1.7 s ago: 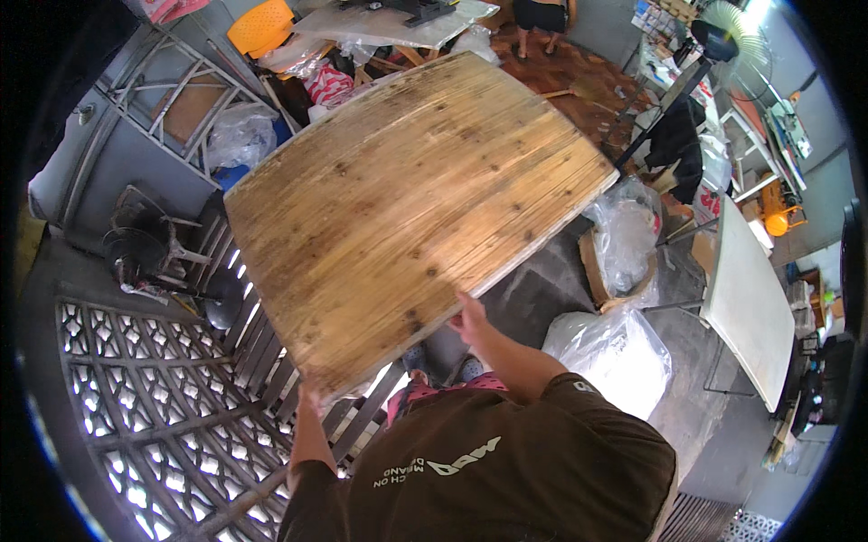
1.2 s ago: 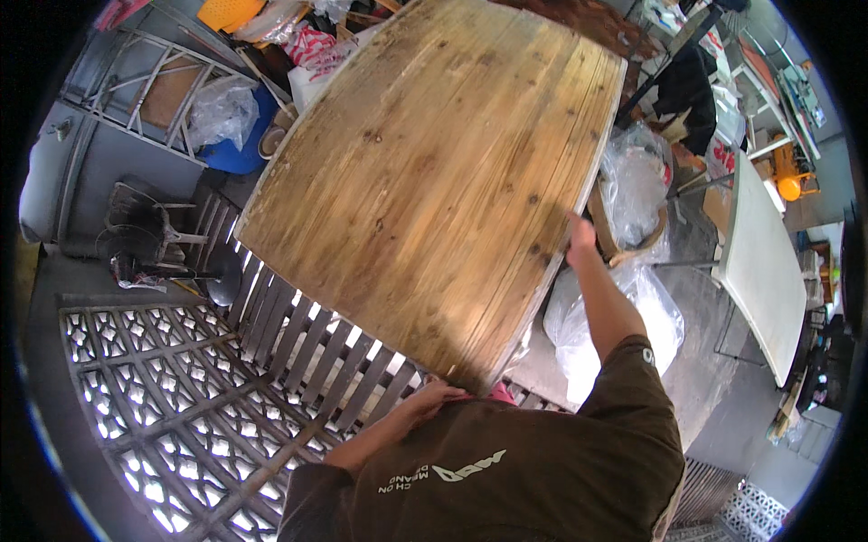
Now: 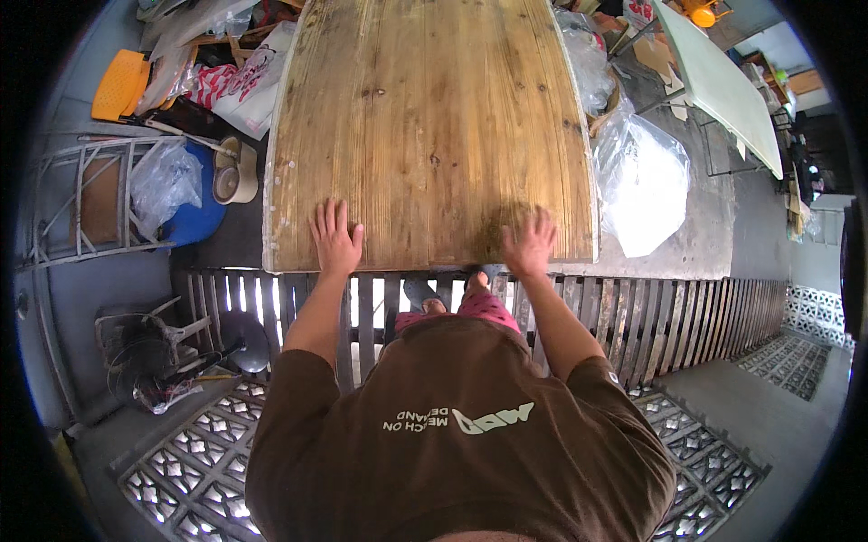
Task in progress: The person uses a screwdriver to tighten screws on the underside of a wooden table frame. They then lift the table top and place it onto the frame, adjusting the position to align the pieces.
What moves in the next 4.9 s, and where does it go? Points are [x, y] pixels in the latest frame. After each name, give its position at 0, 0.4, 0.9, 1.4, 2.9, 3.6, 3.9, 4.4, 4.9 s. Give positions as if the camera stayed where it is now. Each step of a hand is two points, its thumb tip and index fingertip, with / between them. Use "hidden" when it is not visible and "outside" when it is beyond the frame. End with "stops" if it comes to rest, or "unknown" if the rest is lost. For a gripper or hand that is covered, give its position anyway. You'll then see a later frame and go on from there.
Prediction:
right hand: [506, 230]/[528, 209] [476, 228]/[502, 202] [478, 231]/[503, 206] unknown

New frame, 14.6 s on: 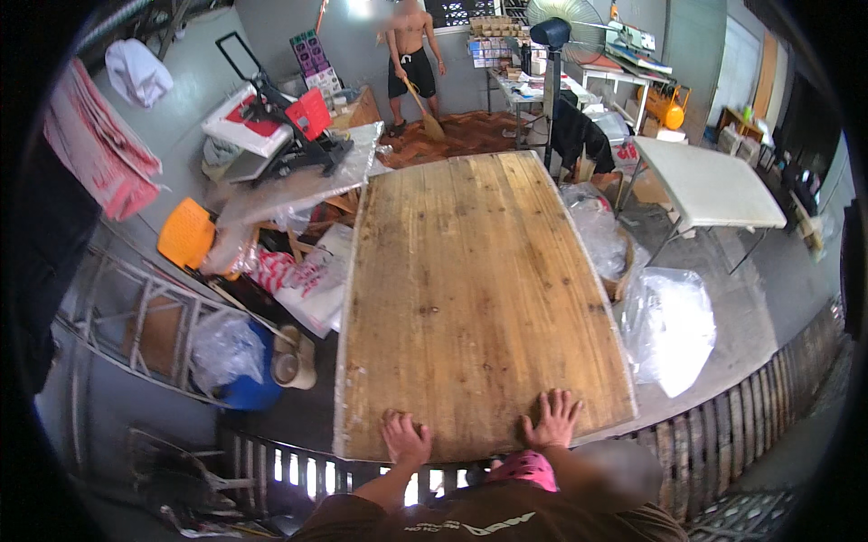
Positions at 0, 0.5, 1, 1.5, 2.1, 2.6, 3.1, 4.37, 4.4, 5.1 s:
left hand: [424, 428]/[407, 415] [422, 430]/[406, 416] [426, 428]/[408, 414] [424, 427]/[407, 414] [419, 427]/[402, 414] [403, 445]/[406, 448] [705, 435]/[716, 419] [765, 321]/[762, 321] [766, 326]/[763, 326] [774, 298]/[772, 298]

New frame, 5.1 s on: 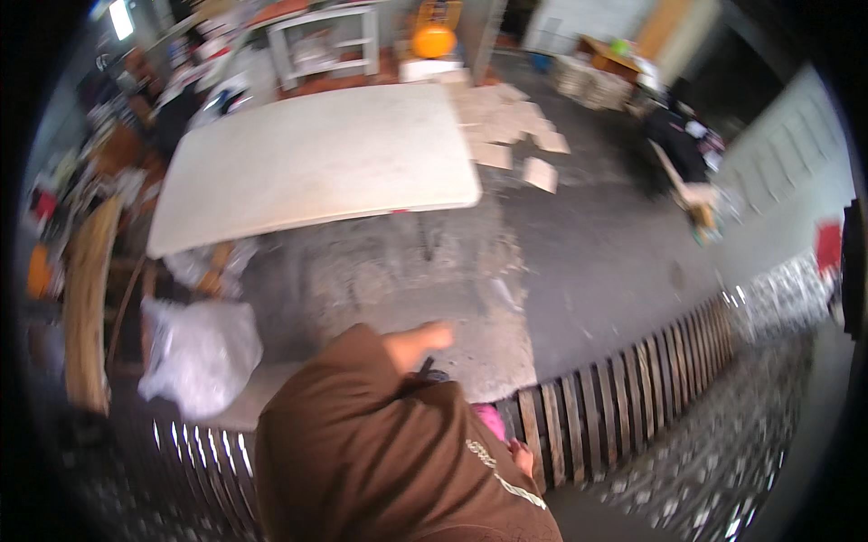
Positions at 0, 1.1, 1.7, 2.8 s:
left hand: [444, 344]/[442, 342] [504, 226]/[501, 231] [538, 122]/[537, 126] [603, 82]/[601, 82]
right hand: [513, 439]/[510, 440] [613, 219]/[612, 224] [612, 179]/[612, 182] [651, 112]/[650, 113]

